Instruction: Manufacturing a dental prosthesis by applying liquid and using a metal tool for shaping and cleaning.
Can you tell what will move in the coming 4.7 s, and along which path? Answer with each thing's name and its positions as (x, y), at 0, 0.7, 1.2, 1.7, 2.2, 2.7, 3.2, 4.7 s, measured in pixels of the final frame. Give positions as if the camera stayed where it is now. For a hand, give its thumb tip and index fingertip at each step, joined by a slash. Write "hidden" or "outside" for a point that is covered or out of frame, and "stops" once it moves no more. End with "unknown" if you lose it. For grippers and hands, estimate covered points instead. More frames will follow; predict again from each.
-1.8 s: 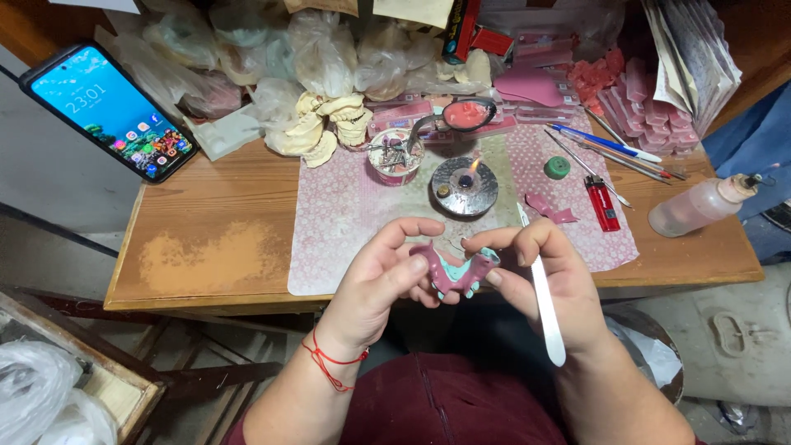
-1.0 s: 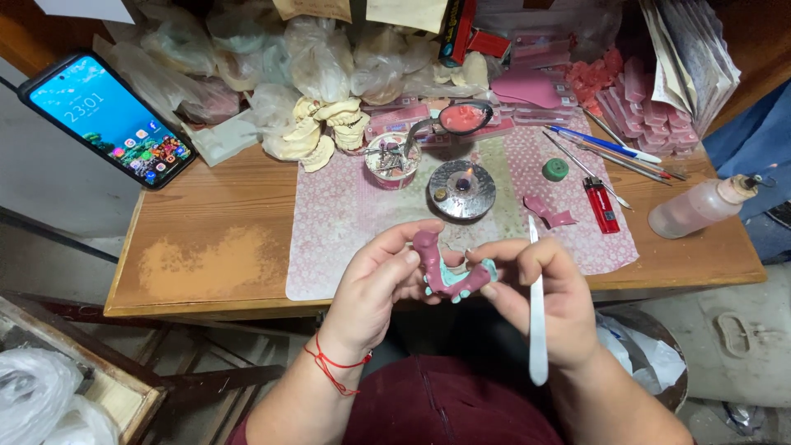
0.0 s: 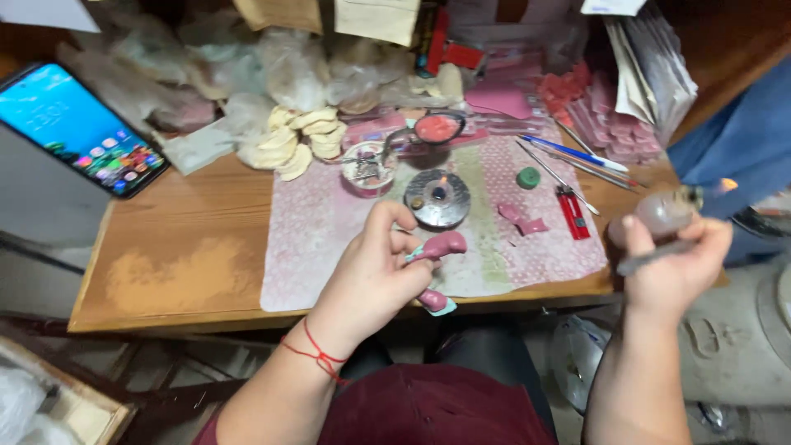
teal dental model with pink wax: (430, 269) (432, 260) (436, 266) (443, 272) (445, 276) (441, 281) (445, 289) (442, 294)
metal scalpel: (661, 252) (507, 311) (540, 325) (689, 258) (609, 339) (523, 332) (504, 327) (507, 328)
translucent squeeze-bottle alcohol torch: (660, 215) (473, 275) (515, 276) (679, 222) (670, 222) stops
left hand: (431, 266)/(412, 234) (421, 264)/(404, 216) (430, 266)/(419, 211) (444, 252)/(458, 246) (453, 257)/(463, 252) (445, 260)/(453, 252) (449, 267)/(452, 258) (444, 273)/(448, 264)
right hand: (630, 219)/(685, 235) (464, 297)/(507, 300) (499, 300)/(542, 295) (658, 224)/(707, 243) (585, 309)/(546, 286) (485, 302)/(480, 289) (462, 303)/(472, 303) (473, 301)/(491, 311)

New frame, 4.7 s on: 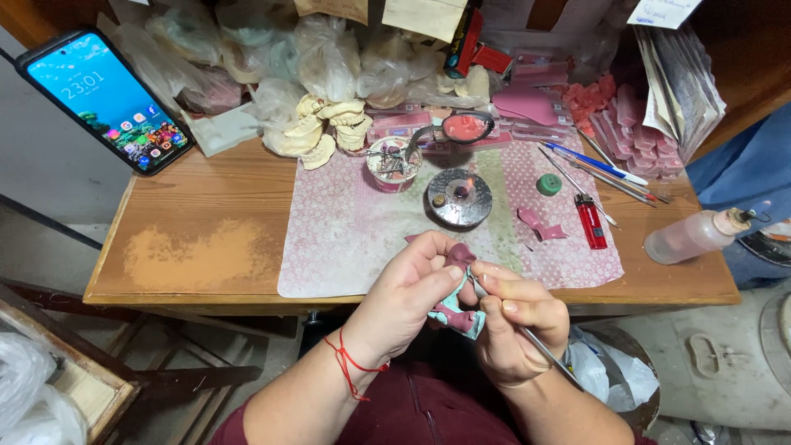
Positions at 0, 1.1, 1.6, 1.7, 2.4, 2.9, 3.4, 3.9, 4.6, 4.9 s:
teal dental model with pink wax: (459, 293) (452, 251) (449, 235) (449, 234) (449, 235) (439, 233) (440, 253) (433, 263) (439, 287) (440, 290)
metal scalpel: (524, 330) (664, 298) (526, 318) (529, 317) (519, 317) (568, 312) (713, 287) (655, 297) (528, 318) (523, 324)
translucent squeeze-bottle alcohol torch: (695, 235) (652, 245) (482, 271) (488, 271) (480, 273) (531, 268) (697, 244) (685, 230) stops
left hand: (463, 271)/(466, 264) (440, 270)/(437, 213) (434, 254)/(432, 197) (430, 255)/(431, 198) (435, 258)/(429, 193) (426, 254)/(434, 203) (455, 257)/(463, 251) (450, 270)/(453, 270) (455, 295)/(448, 278) (451, 297)/(447, 284)
right hand: (490, 302)/(509, 312) (629, 256)/(679, 270) (472, 298)/(519, 296) (476, 299)/(523, 297) (469, 292)/(515, 303) (517, 285)/(560, 291) (684, 248)/(724, 270) (746, 292)/(749, 275) (484, 311)/(485, 294) (470, 319)/(488, 316)

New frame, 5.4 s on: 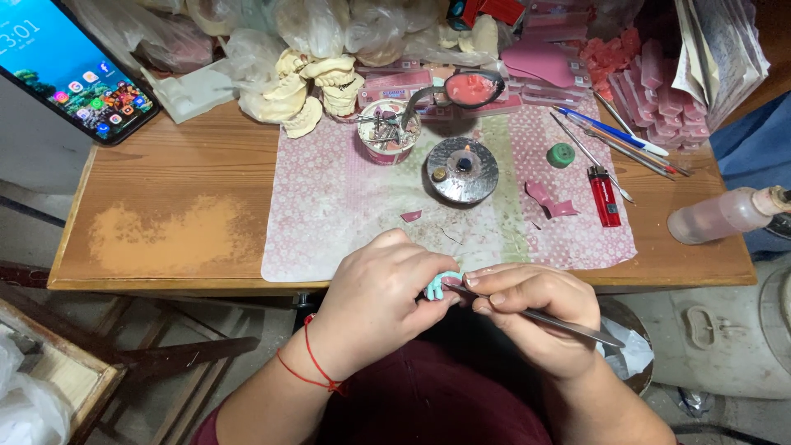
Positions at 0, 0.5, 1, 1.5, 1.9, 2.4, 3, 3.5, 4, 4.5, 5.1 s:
teal dental model with pink wax: (444, 284) (442, 282) (441, 272) (445, 258) (443, 257) (440, 254) (428, 254) (439, 249) (439, 264) (445, 281) (443, 308)
metal scalpel: (534, 315) (533, 317) (535, 337) (519, 328) (518, 330) (509, 342) (503, 294) (513, 299) (686, 293) (629, 288) (557, 329)
curved pink wax offcut: hidden hidden hidden hidden hidden hidden (445, 235) (463, 243) (597, 254) (573, 244) (573, 244)
left hand: (455, 297)/(450, 274) (454, 295)/(451, 278) (455, 282)/(448, 263) (453, 264)/(444, 250) (449, 261)/(443, 244) (447, 255)/(439, 240) (444, 242)/(446, 236) (448, 252)/(440, 230) (450, 270)/(448, 255) (461, 296)/(456, 271) (462, 329)/(456, 295)
right hand: (478, 312)/(495, 309) (481, 308)/(500, 311) (484, 305)/(501, 315) (469, 289)/(486, 298) (471, 288)/(486, 300) (468, 291)/(483, 302) (455, 255)/(487, 274) (470, 252)/(510, 279) (619, 265)/(675, 261) (595, 255)/(636, 269) (511, 332)/(508, 315)

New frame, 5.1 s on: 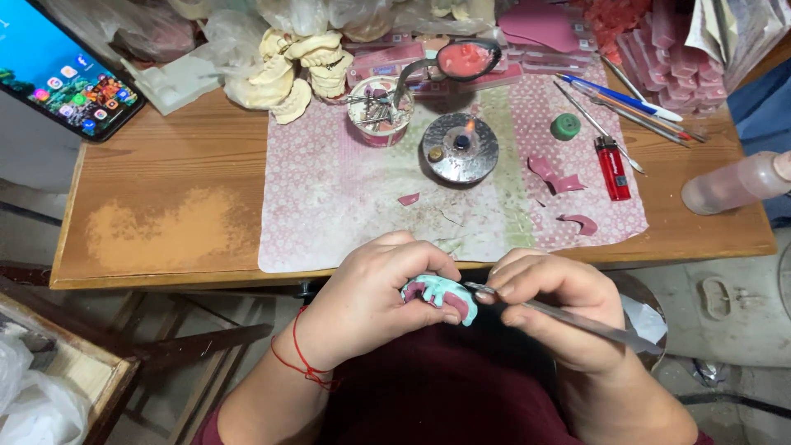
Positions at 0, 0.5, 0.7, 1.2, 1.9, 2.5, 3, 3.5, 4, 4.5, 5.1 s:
teal dental model with pink wax: (440, 295) (435, 297) (434, 298) (436, 303) (438, 304) (436, 304) (437, 302) (437, 296) (455, 270) (470, 267) (478, 262)
metal scalpel: (559, 315) (547, 319) (546, 320) (542, 315) (553, 323) (547, 327) (547, 336) (543, 355) (561, 328) (550, 316) (556, 327)
left hand: (461, 317)/(453, 281) (458, 319)/(451, 286) (458, 319)/(450, 289) (460, 319)/(447, 296) (462, 324)/(453, 297) (462, 324)/(451, 298) (465, 325)/(453, 295) (467, 315)/(453, 286) (418, 264)/(466, 246) (480, 352)/(471, 215) (490, 252)/(495, 234)
right hand: (510, 320)/(508, 301) (483, 325)/(501, 315) (483, 327)/(498, 315) (480, 322)/(494, 317) (491, 328)/(508, 323) (480, 329)/(498, 324) (478, 332)/(498, 330) (480, 334)/(499, 334) (519, 304)/(517, 283) (500, 287)/(545, 301) (498, 309)/(551, 318)

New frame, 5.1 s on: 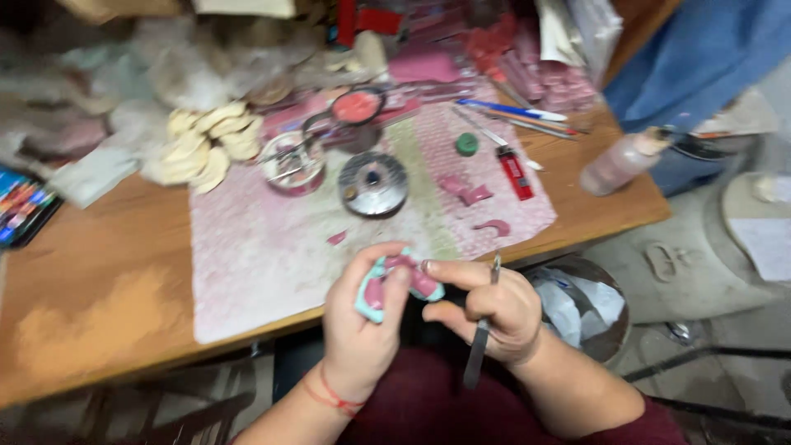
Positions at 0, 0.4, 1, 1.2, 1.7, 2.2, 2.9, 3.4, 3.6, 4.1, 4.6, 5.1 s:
teal dental model with pink wax: (395, 279) (388, 270) (364, 252) (353, 251) (346, 252) (344, 268) (363, 278) (346, 267) (330, 263) (322, 265) (331, 268) (327, 271)
metal scalpel: (483, 324) (639, 196) (462, 308) (441, 302) (431, 300) (510, 281) (661, 215) (438, 291) (414, 307) (385, 315) (378, 317) (376, 319)
translucent squeeze-bottle alcohol torch: (622, 163) (625, 162) (419, 276) (395, 272) (384, 273) (469, 238) (596, 161) stops
left hand: (403, 268)/(407, 251) (401, 270)/(397, 237) (373, 275)/(349, 208) (357, 276)/(320, 203) (345, 268)/(297, 196) (355, 263)/(350, 235) (375, 272)/(376, 252) (356, 256)/(345, 233) (335, 252)/(325, 229) (324, 252)/(316, 226) (332, 253)/(318, 228) (328, 254)/(317, 234)
right hand: (431, 319)/(477, 316) (600, 174)/(659, 181) (414, 308)/(458, 293) (394, 301)/(437, 288) (384, 295)/(431, 290) (463, 267)/(509, 257) (681, 185)/(675, 180) (393, 278)/(396, 258) (375, 272)/(367, 258) (329, 271)/(339, 281) (324, 275)/(333, 283) (323, 275)/(330, 284)

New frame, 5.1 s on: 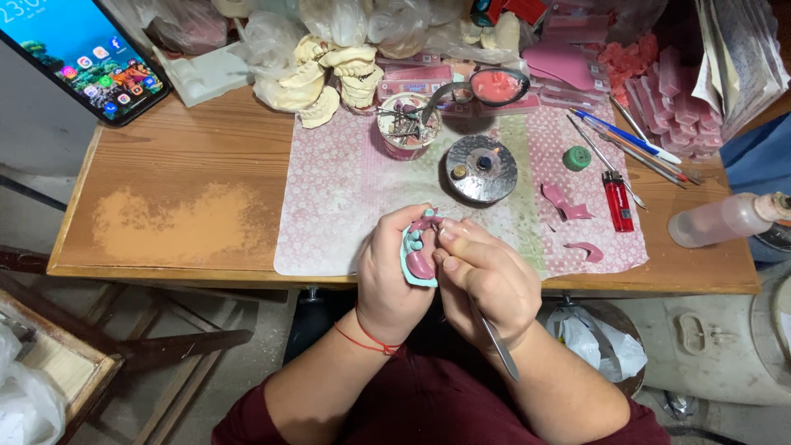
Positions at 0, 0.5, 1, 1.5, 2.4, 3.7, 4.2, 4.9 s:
teal dental model with pink wax: (421, 248) (417, 244) (419, 247) (422, 245) (431, 259) (427, 259) (436, 264) (440, 264)
metal scalpel: (480, 314) (494, 310) (527, 275) (537, 287) (497, 314) (523, 323) (530, 309) (497, 291)
left hand: (426, 231)/(425, 209) (426, 231)/(426, 211) (435, 240)/(437, 222) (426, 232)/(430, 212) (453, 252)/(438, 214) (439, 248)/(442, 226) (447, 252)/(452, 232) (446, 255)/(452, 230)
right hand: (433, 253)/(437, 264) (444, 255)/(449, 268) (463, 255)/(478, 263) (477, 260)/(503, 273) (445, 256)/(457, 275) (463, 272)/(465, 284) (476, 275)/(473, 279) (460, 244)/(480, 260)

